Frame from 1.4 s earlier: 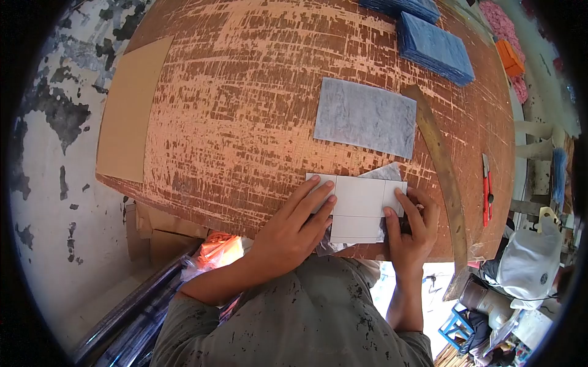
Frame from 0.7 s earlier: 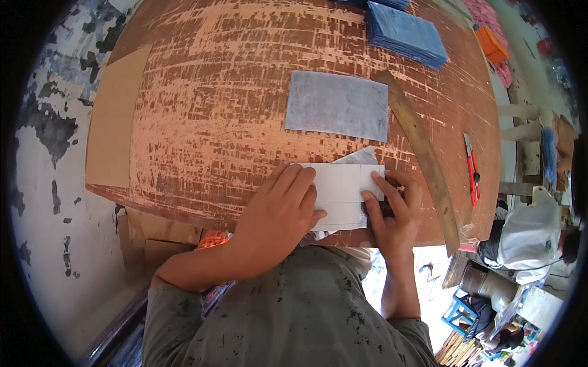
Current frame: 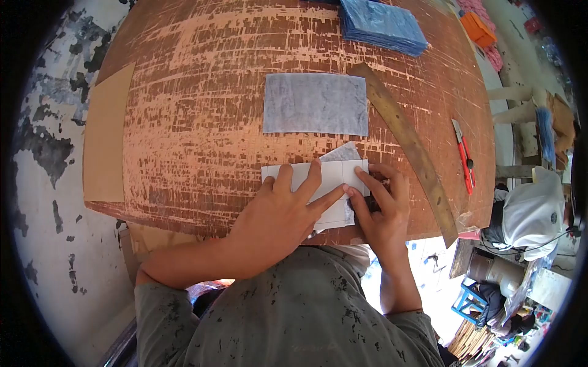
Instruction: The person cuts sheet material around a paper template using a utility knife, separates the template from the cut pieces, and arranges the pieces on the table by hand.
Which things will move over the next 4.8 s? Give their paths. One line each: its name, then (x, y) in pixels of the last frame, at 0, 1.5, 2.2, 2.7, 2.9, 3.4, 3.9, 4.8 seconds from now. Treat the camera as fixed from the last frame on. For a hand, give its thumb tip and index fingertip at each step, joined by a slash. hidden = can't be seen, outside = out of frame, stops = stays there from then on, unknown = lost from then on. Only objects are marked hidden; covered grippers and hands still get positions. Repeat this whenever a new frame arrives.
white paper template: (323, 188) (324, 188) (336, 203) (333, 208) stops
red utility knife: (464, 158) (381, 219) (381, 215) (383, 202) stops
left hand: (312, 216)/(338, 186) (309, 216)/(337, 184) (317, 215)/(342, 185) (315, 215)/(355, 187) (316, 215)/(355, 188) unknown
right hand: (351, 192)/(360, 172) (382, 228)/(366, 190) (373, 230)/(367, 190) (391, 212)/(387, 193) (397, 207)/(388, 190) stops

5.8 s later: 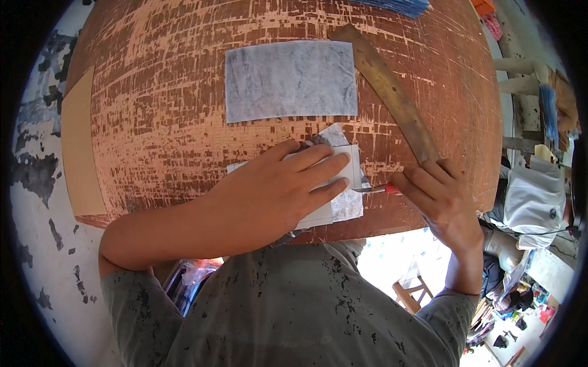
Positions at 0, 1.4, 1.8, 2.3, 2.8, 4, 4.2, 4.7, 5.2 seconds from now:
red utility knife: (391, 189) (341, 232) (340, 232) (339, 232) (339, 231) (340, 242) (340, 246) (348, 256) (328, 269)
left hand: (295, 207)/(339, 181) (297, 215)/(346, 186) (297, 212)/(344, 185) (297, 214)/(342, 185) (299, 213)/(344, 185) (298, 214)/(345, 185) (298, 213)/(345, 186) (299, 212)/(340, 187) (290, 206)/(317, 193)
right hand: (409, 199)/(398, 177) (337, 244)/(347, 213) (333, 242)/(347, 212) (333, 242)/(346, 211) (337, 241)/(346, 212) (333, 261)/(347, 231) (333, 265)/(348, 237) (331, 257)/(342, 234) (324, 273)/(317, 266)

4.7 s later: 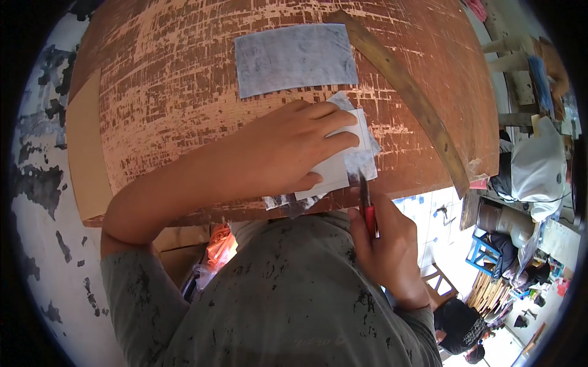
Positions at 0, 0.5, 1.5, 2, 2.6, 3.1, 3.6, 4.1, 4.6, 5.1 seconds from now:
white paper template: (331, 169) (326, 168) (315, 171) (315, 171) (316, 171) (315, 169) (316, 168) (317, 169) (312, 165) (305, 157)
red utility knife: (368, 215) (350, 232) (302, 235) (306, 236) (307, 236) (308, 242) (310, 251) (315, 259) (356, 228) (353, 207)
left hand: (316, 175)/(352, 144) (306, 170)/(331, 153) (294, 152)/(326, 150) (297, 151)/(325, 150) (304, 154)/(327, 147) (293, 151)/(328, 150) (290, 151)/(329, 152) (289, 152)/(327, 154) (288, 159)/(317, 153) (272, 163)/(308, 152)
right hand: (352, 218)/(360, 193) (348, 235)/(338, 231) (294, 218)/(287, 223) (295, 217)/(289, 222) (295, 215)/(292, 219) (297, 221)/(293, 227) (296, 235)/(294, 234) (303, 242)/(300, 244) (348, 235)/(338, 206) (344, 214)/(319, 170)

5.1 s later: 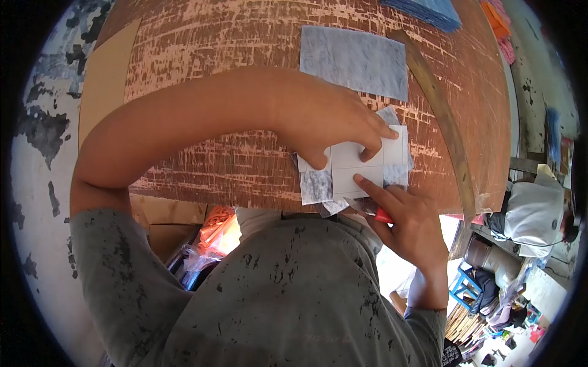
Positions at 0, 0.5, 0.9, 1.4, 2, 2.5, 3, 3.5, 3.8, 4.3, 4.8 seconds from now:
white paper template: (354, 159) (355, 162) (350, 163) (349, 164) (345, 168) (397, 142) (397, 140) (348, 183) (349, 181) (350, 179) (358, 169)
red utility knife: (383, 215) (377, 214) (345, 172) (341, 174) (337, 172) (337, 173) (340, 173) (349, 171) (358, 171) (363, 171) (381, 188)
left hand: (319, 157)/(358, 154) (315, 148)/(357, 151) (341, 156)/(364, 150) (348, 161)/(361, 148) (343, 158)/(354, 147) (343, 156)/(363, 144) (345, 154)/(374, 139) (348, 154)/(374, 141) (348, 151)/(373, 139) (350, 149)/(379, 138) (350, 153)/(362, 150)
right hand: (371, 220)/(361, 174) (379, 221)/(371, 186) (370, 195)/(361, 163) (360, 203)/(354, 164) (366, 190)/(351, 161) (371, 189)/(353, 163) (373, 188)/(356, 163) (379, 188)/(365, 163) (388, 187)/(374, 160) (395, 190)/(380, 160) (405, 204)/(395, 179)

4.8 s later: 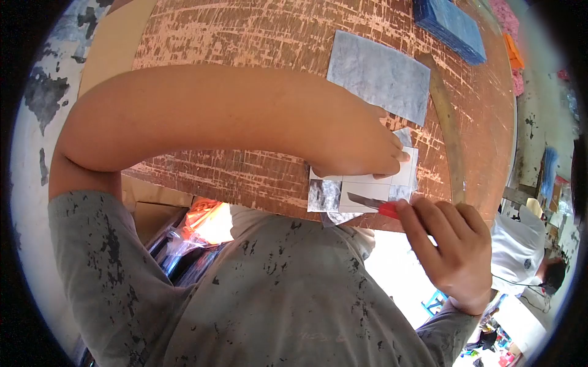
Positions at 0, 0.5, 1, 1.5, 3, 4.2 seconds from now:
white paper template: (366, 183) (371, 160) (259, 51) (201, 59) stops
red utility knife: (390, 210) (442, 221) (436, 196) (453, 194) (479, 189) (493, 179)
translucent plastic sheet: (324, 195) (324, 195) (324, 195) (368, 177) (360, 55) (360, 55)
left hand: (366, 170)/(375, 168) (338, 165)/(374, 158) (236, 70)/(244, 17) (330, 219)/(343, 141) (168, 118)/(151, 85) (129, 117)/(130, 114)
right hand: (410, 227)/(407, 205) (442, 229)/(447, 216) (431, 199)/(443, 185) (444, 193)/(458, 181) (469, 193)/(486, 181) (447, 173)/(453, 165)

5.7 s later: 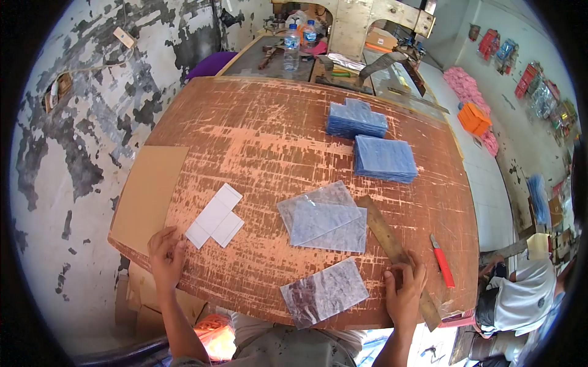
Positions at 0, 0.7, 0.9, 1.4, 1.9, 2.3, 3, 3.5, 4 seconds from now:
left hand: (180, 244)/(178, 244) (181, 244)/(178, 245) (181, 244)/(178, 245) (181, 244)/(178, 245) (181, 244)/(178, 245) (180, 242)/(176, 240) (162, 251)/(166, 244) outside/(272, 331) (169, 352)/(132, 319)
right hand: (390, 275)/(397, 270) (387, 276)/(395, 269) (388, 276)/(395, 271) (387, 277)/(395, 270) (388, 276)/(396, 269) (388, 275)/(395, 269) (376, 293)/(372, 284) (214, 308)/(193, 317) outside/(146, 349)

